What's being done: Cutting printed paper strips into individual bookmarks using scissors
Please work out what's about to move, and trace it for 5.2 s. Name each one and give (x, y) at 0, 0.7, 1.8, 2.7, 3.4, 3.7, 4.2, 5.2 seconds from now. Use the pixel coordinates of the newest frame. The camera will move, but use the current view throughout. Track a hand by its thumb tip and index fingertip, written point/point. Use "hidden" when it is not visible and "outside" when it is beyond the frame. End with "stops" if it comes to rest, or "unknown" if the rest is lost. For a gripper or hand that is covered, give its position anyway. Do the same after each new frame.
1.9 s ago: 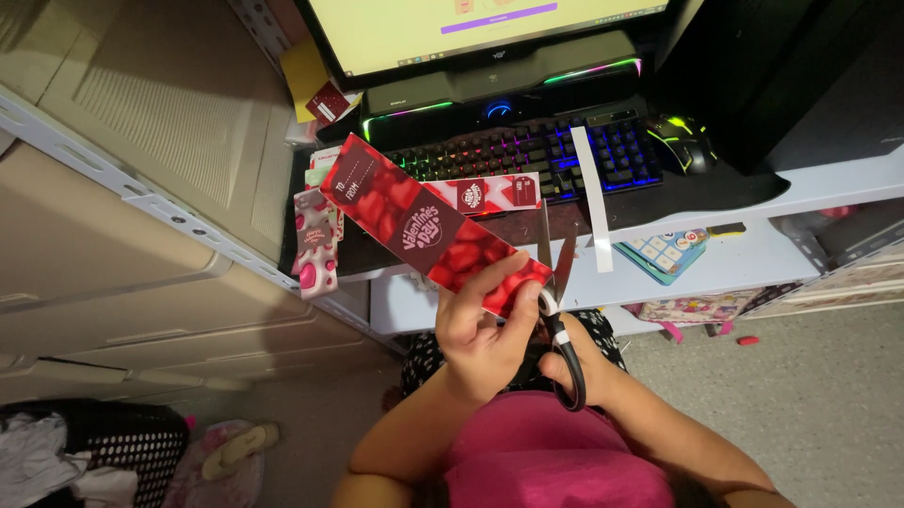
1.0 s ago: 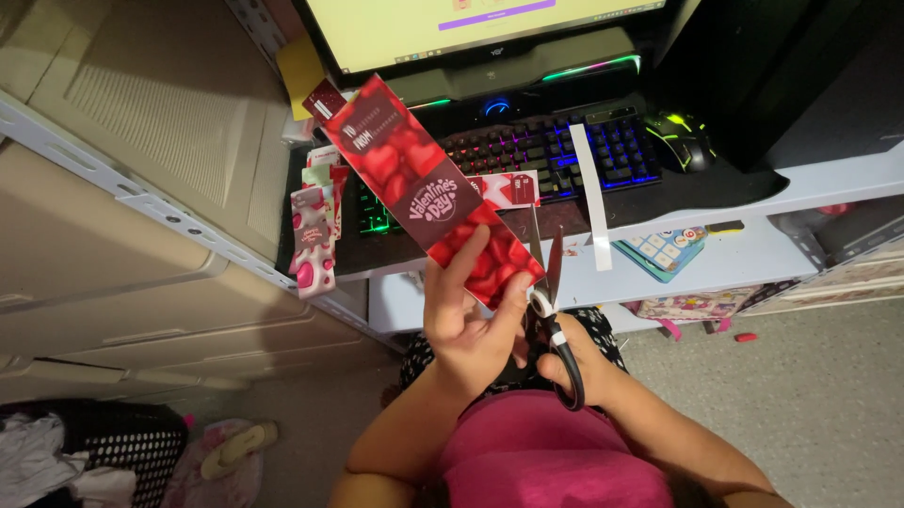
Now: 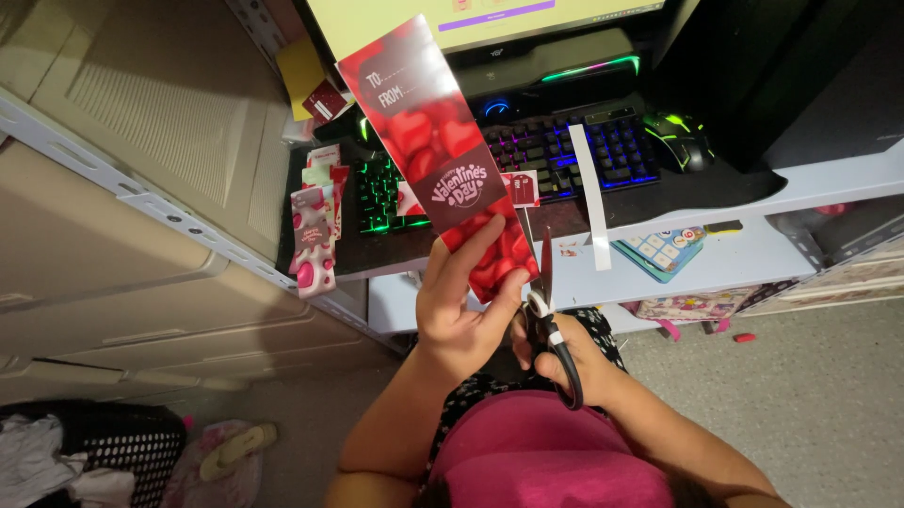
red heart-patterned Valentine's Day bookmark: (456, 179) (464, 171) (448, 164) (436, 189) (432, 187) (434, 187) (443, 182) (463, 159)
black-and-white-handled scissors: (544, 309) (543, 309) (556, 311) (547, 315) (545, 311) (544, 309) (548, 309) (554, 326)
left hand: (520, 266)/(494, 222) (520, 261)/(499, 216) (518, 261)/(483, 209) (526, 270)/(483, 227) (523, 263)/(475, 222) (524, 263)/(480, 221) (526, 264)/(487, 220) (526, 260)/(497, 203)
right hand: (537, 363)/(517, 357) (536, 360)/(517, 357) (559, 367)/(524, 352) (535, 371)/(518, 369) (532, 360)/(513, 362) (531, 353)/(512, 360) (534, 356)/(521, 363) (546, 380)/(540, 381)

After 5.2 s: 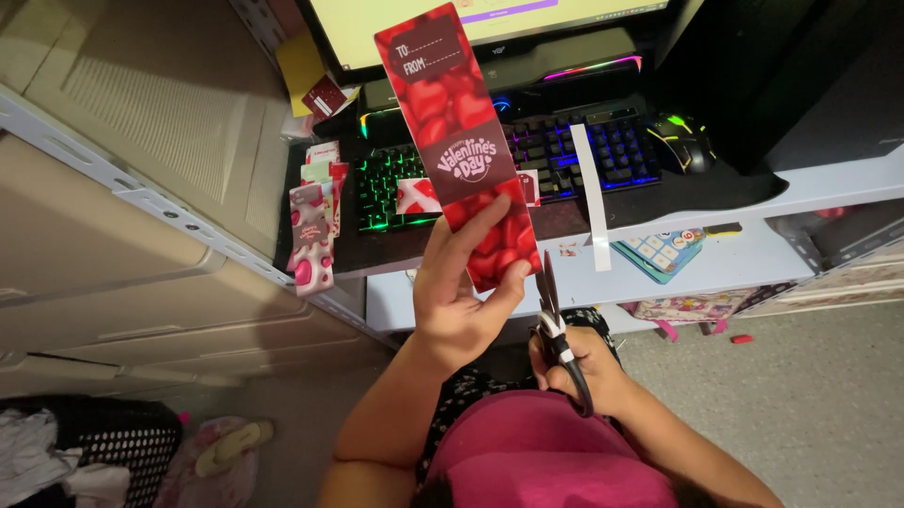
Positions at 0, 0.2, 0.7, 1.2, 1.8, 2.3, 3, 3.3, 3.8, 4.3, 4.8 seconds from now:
red heart-patterned Valentine's Day bookmark: (465, 158) (466, 156) (473, 154) (474, 153) (476, 156) (477, 157) (478, 157) (482, 156) (485, 154) (487, 155) (497, 164)
left hand: (526, 261)/(498, 203) (525, 259)/(499, 201) (527, 257)/(502, 196) (526, 258)/(505, 200) (528, 262)/(506, 204) (526, 261)/(506, 204) (524, 261)/(508, 203) (527, 259)/(510, 203) (530, 259)/(513, 201) (533, 261)/(515, 202) (542, 270)/(523, 210)

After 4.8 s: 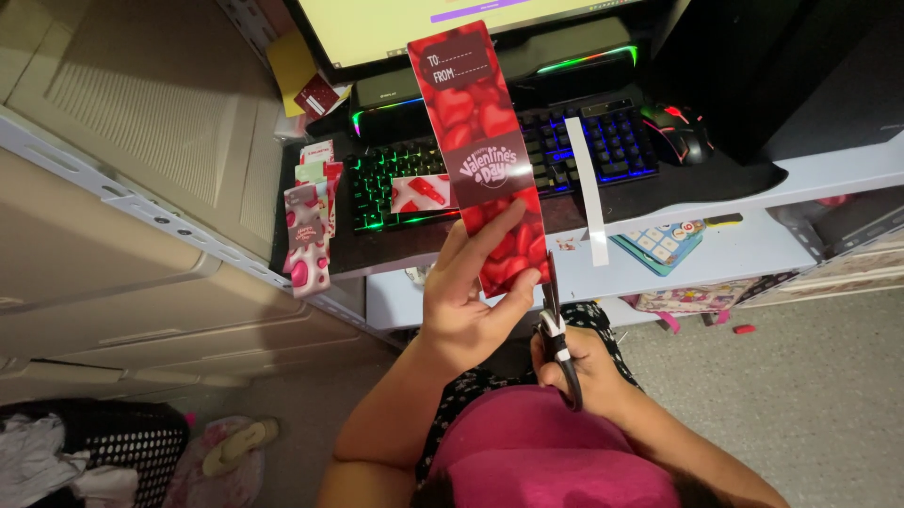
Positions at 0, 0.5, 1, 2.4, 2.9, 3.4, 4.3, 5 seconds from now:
red heart-patterned Valentine's Day bookmark: (486, 162) (489, 167) (483, 170) (491, 177) (500, 185) (501, 189) (503, 199) (512, 210)
left hand: (535, 269)/(513, 208) (536, 270)/(515, 212) (528, 263)/(508, 215) (534, 267)/(514, 224) (538, 270)/(520, 228) (532, 269)/(519, 235) (530, 268)/(517, 234) (535, 277)/(526, 243)
right hand: (549, 374)/(543, 376) (549, 373)/(541, 374) (548, 375)/(540, 375) (537, 372)/(539, 368) (544, 372)/(538, 373) (533, 365)/(537, 375) stops

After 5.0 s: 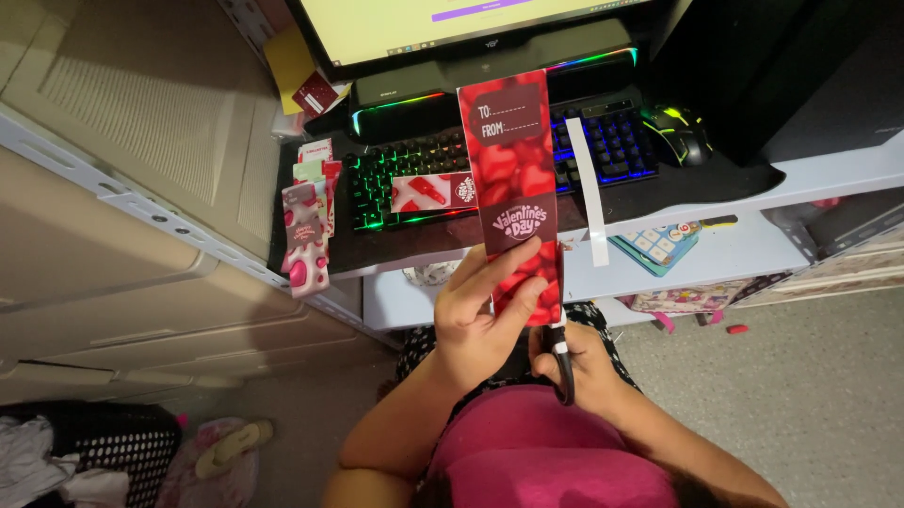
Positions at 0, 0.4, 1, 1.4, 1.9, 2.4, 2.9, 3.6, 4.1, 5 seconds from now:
red heart-patterned Valentine's Day bookmark: (517, 210) (511, 211) (523, 222) (525, 225) (518, 240) (517, 245) (516, 242) (515, 242) (512, 242) (521, 250)

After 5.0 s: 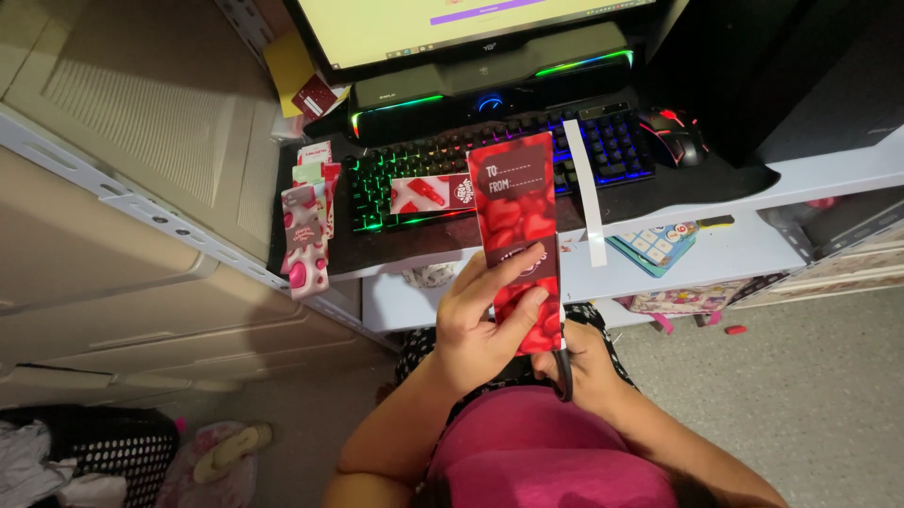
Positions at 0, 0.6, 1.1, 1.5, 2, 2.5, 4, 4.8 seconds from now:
red heart-patterned Valentine's Day bookmark: (520, 250) (522, 262) (519, 264) (511, 266) (520, 279) (524, 282) (532, 303) (540, 313)
black-and-white-handled scissors: (564, 327) (565, 325) (564, 324) (556, 325) (561, 326) (564, 322) (568, 315) (573, 306)
left hand: (539, 286)/(536, 249) (544, 296)/(538, 248) (543, 296)/(536, 247) (532, 286)/(528, 246) (542, 293)/(541, 251) (546, 294)/(546, 250) (551, 303)/(548, 254) (562, 313)/(562, 264)
right hand: (533, 360)/(541, 368) (522, 356)/(543, 358) (523, 350)/(542, 358) (516, 353)/(537, 361) (513, 360)/(538, 364) (518, 359)/(545, 361) (524, 358)/(538, 349) (531, 351)/(550, 343)

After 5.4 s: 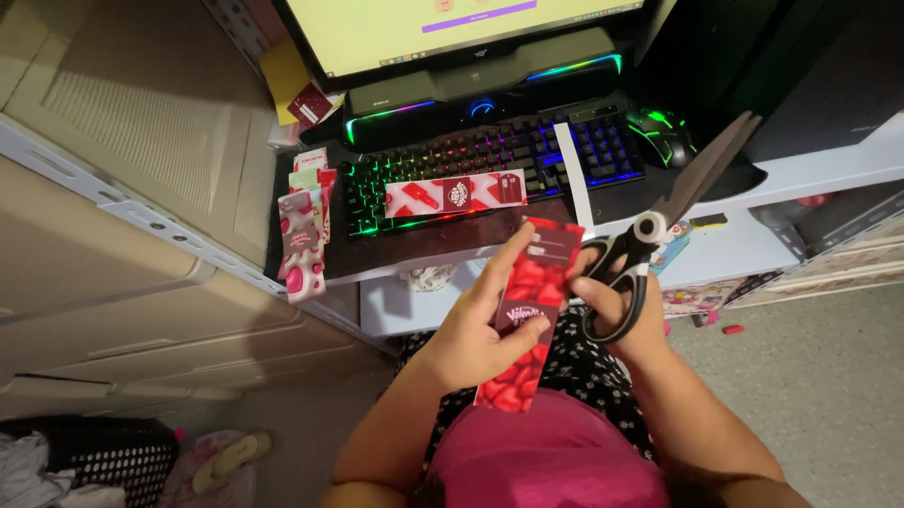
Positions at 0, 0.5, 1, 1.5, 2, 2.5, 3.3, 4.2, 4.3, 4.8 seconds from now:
black-and-white-handled scissors: (651, 227) (595, 268) (571, 306) stops
left hand: (548, 321)/(533, 233) (535, 285)/(522, 218) stops
right hand: (558, 277)/(558, 273) (538, 321)/(546, 312) (542, 362)/(523, 335) (539, 361)/(523, 337) (538, 359)/(524, 339) (539, 358)/(527, 341) (542, 354)/(533, 342) (539, 352)/(535, 346) stops

